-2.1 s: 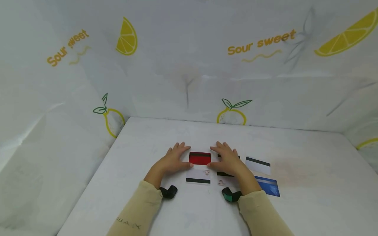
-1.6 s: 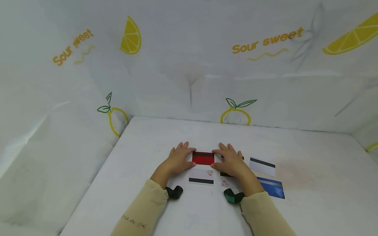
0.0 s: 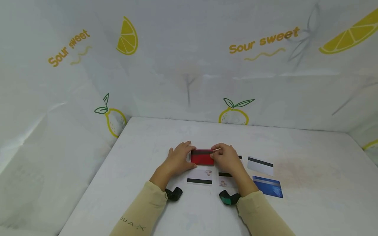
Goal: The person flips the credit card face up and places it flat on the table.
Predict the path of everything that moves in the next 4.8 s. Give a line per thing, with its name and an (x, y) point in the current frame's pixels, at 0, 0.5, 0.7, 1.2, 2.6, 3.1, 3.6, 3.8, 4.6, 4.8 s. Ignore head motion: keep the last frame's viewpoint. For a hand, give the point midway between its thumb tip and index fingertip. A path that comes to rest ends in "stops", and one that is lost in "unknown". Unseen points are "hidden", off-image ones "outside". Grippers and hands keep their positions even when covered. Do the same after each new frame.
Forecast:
right hand: (216, 152) (210, 155) (207, 157) (205, 158) (208, 152) (207, 151) (208, 157) (209, 159) (210, 160) unknown

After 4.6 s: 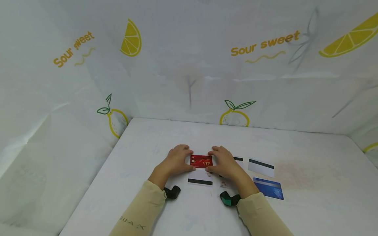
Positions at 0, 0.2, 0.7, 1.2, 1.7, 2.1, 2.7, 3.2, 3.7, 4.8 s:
left hand: (199, 161) (199, 161) (199, 161) (199, 161) (193, 163) (194, 167) (198, 176) stops

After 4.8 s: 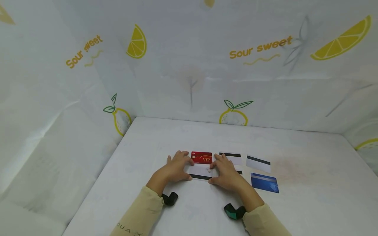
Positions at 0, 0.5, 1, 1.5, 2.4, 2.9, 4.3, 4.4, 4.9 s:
left hand: (197, 173) (197, 174) (197, 173) (197, 174) (199, 171) (202, 172) (205, 172) stops
right hand: (214, 177) (213, 177) (211, 178) (211, 179) (211, 173) (207, 171) (205, 169) stops

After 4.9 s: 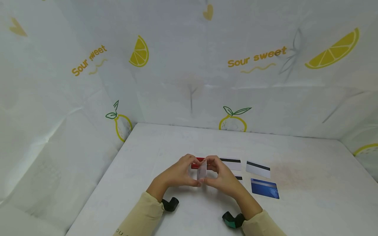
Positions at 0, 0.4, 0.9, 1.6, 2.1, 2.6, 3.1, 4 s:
white card with pink flowers: (202, 170) (202, 170) (201, 173) (201, 176) (200, 179) stops
left hand: (205, 177) (204, 176) (200, 177) (198, 179) (198, 182) stops
right hand: (206, 171) (208, 169) (210, 174) (211, 179) (211, 182) (212, 182) (211, 181) (234, 179)

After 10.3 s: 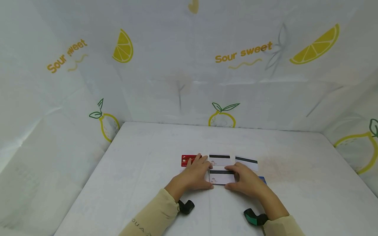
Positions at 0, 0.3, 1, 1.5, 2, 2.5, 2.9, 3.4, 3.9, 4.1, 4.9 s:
white card with pink flowers: (223, 178) (223, 176) (225, 176) (225, 176) (225, 176) (224, 173) (222, 170) (222, 169) (222, 170) (221, 173) (221, 179)
left hand: (217, 179) (218, 177) (222, 178) (223, 178) (224, 177) (224, 176) (225, 176) (222, 174) (220, 173) (220, 175) (217, 180)
right hand: (229, 179) (229, 178) (224, 178) (222, 177) (222, 176) (224, 172) (227, 169) (230, 169) (233, 173) (232, 176) (231, 182)

